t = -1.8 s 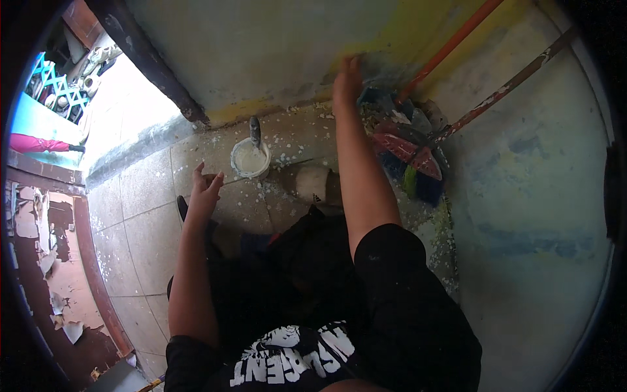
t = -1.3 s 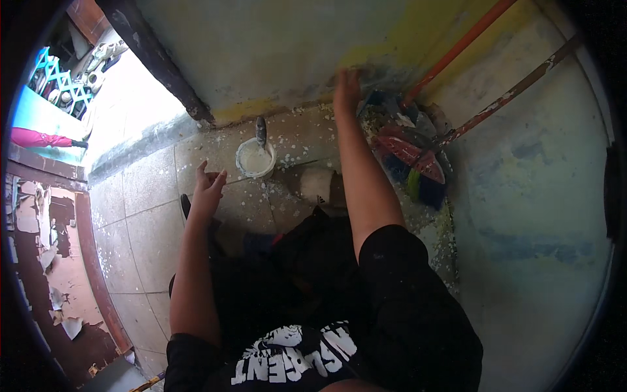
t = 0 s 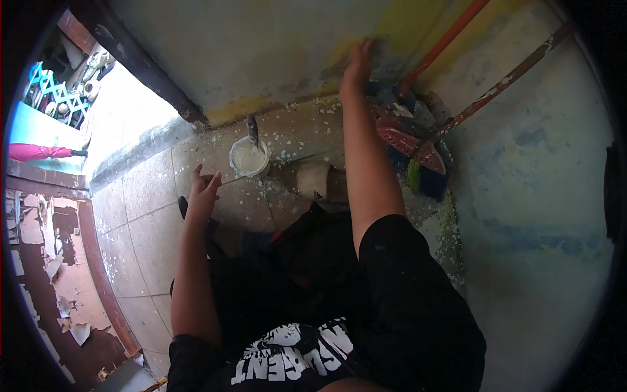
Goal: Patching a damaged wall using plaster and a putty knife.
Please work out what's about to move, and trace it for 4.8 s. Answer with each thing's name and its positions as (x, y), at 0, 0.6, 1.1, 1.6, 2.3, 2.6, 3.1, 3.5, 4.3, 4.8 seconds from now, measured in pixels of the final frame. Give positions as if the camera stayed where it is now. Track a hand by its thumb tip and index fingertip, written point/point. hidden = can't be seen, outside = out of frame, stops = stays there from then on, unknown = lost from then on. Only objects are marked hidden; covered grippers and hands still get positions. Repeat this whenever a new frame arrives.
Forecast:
small pale yellow piece of sandpaper: (370, 41) (348, 69) (379, 63) (359, 56) (342, 65) (377, 65) (362, 61) (300, 122) (334, 79) (339, 69)
right hand: (361, 40)/(367, 35) (364, 58)/(358, 62) (373, 62)/(374, 60) (367, 55)/(368, 55) (360, 59)/(355, 54) (383, 61)/(383, 57) (361, 61)/(361, 62) (305, 122)/(306, 118) (339, 75)/(339, 80) (347, 66)/(346, 64)

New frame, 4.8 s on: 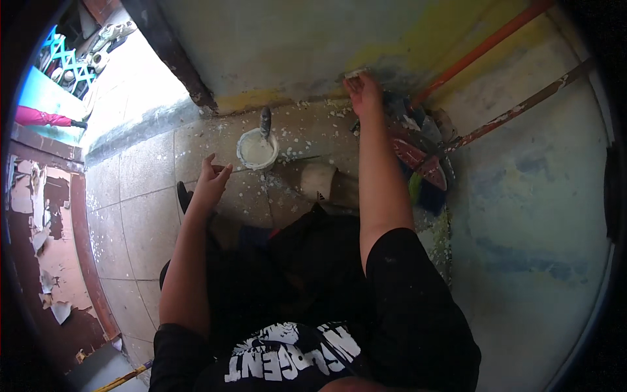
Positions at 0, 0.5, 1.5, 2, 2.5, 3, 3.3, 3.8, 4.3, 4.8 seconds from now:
small pale yellow piece of sandpaper: (355, 74) (360, 67) (366, 67) (362, 79) (373, 52) (366, 64) (365, 56) (376, 60) hidden hidden
right hand: (364, 72)/(362, 70) (365, 58)/(364, 58) (369, 58)/(367, 60) (365, 76)/(365, 76) (359, 54)/(370, 49) (340, 63)/(370, 56) (345, 60)/(373, 48) (372, 58)/(376, 58) (369, 54)/(375, 58) (371, 51)/(388, 60)

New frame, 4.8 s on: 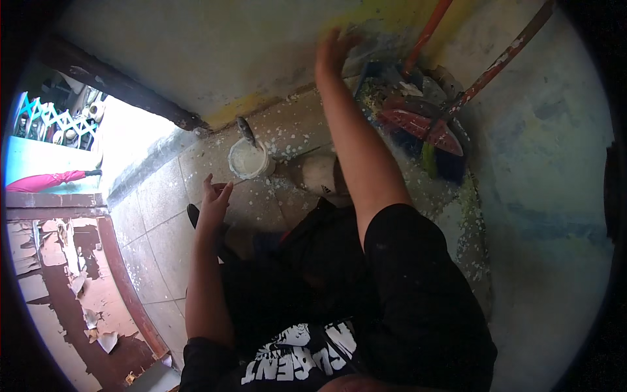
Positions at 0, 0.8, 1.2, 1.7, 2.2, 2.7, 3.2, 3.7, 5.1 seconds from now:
right hand: (330, 27)/(355, 30) (328, 26)/(355, 25) (308, 36)/(339, 19) (312, 55)/(341, 35) (309, 36)/(343, 19) (314, 48)/(348, 32) (313, 31)/(349, 14) (311, 54)/(340, 36) (311, 44)/(338, 29)

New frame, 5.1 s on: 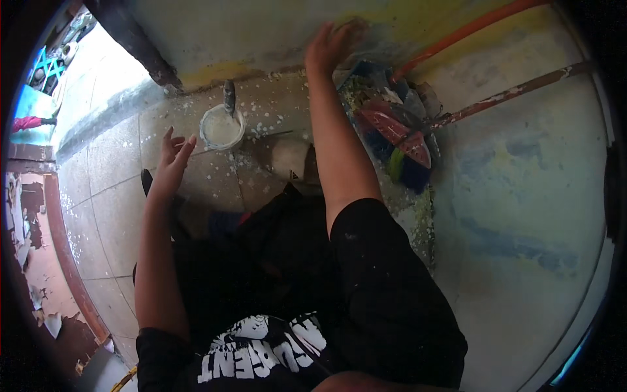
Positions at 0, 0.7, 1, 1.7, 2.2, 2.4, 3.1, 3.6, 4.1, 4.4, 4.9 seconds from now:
small pale yellow piece of sandpaper: hidden outside (274, 53) (309, 105) outside (178, 61) (314, 51) (342, 51) (361, 51) (315, 65) (340, 64)
left hand: (191, 138)/(173, 127) (197, 129)/(187, 131) (189, 128)/(183, 125) (165, 203)/(164, 183) (180, 224)/(174, 213) (161, 227)/(158, 216) (201, 306)/(198, 298) (133, 316)/(144, 289) (139, 294)/(148, 276) (110, 282)/(111, 267) (85, 117)/(97, 100)
right hand: (322, 29)/(352, 24) outside (295, 46)/(296, 49) (316, 107)/(327, 95) outside (174, 61)/(196, 31) (320, 46)/(322, 35) (353, 42)/(348, 39) (371, 31)/(364, 25) (323, 47)/(319, 47) (345, 50)/(343, 53)

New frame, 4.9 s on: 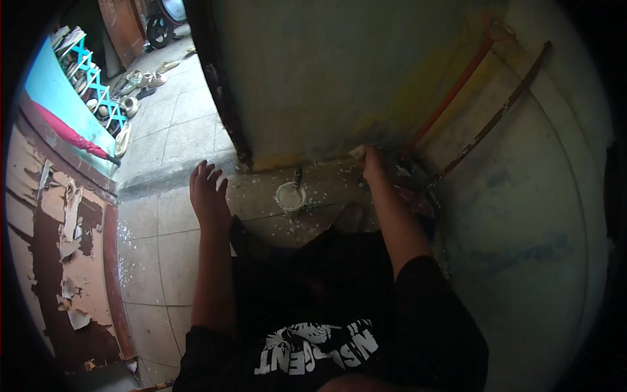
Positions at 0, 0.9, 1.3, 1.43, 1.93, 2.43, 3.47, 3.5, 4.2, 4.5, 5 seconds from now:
small pale yellow piece of sandpaper: (359, 153) (363, 126) hidden hidden hidden hidden (360, 133) (360, 131) (360, 146) (358, 146) (314, 150)
left hand: (201, 172)/(206, 163) (209, 179)/(215, 180) (201, 181)/(214, 179) (194, 183)/(214, 180) (196, 189)/(216, 187) (200, 182)/(218, 183) (204, 180)/(223, 181) (205, 180)/(224, 181) (211, 180)/(229, 180) (213, 179)/(231, 179) (222, 177)/(240, 175)
right hand: (361, 142)/(360, 145) (351, 122)/(371, 122) (356, 120)/(376, 121) (345, 123)/(367, 120) (346, 129)/(368, 121) (345, 131)/(368, 122) (346, 130)/(368, 125) (346, 131)/(367, 127) (368, 142)/(365, 141) (367, 143)/(361, 141) (316, 136)/(314, 138)

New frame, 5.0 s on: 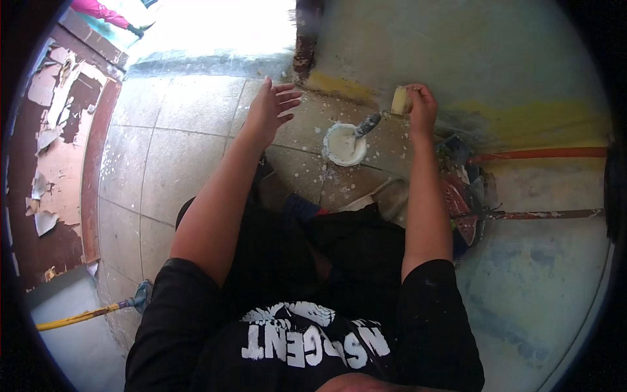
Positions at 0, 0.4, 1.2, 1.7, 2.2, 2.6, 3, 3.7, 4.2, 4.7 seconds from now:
small pale yellow piece of sandpaper: (401, 100) (325, 79) (391, 60) (444, 81) (452, 123) (441, 111) (470, 110) stops
left hand: (268, 77)/(293, 84) (243, 92)/(269, 76) (242, 59)/(283, 44) (244, 55)/(296, 49) (244, 67)/(278, 69) (255, 71)/(283, 78) (253, 73)/(273, 90) (259, 74)/(276, 94) (256, 75)/(273, 91) (253, 73)/(274, 85)
right hand: (413, 86)/(407, 87) (328, 80)/(324, 76) (400, 51)/(398, 44) (459, 78)/(453, 73) (458, 120)/(453, 119) (452, 110)/(447, 107) (476, 115)/(473, 112) (463, 111)/(474, 115) (458, 107)/(477, 112) (459, 109)/(479, 113)

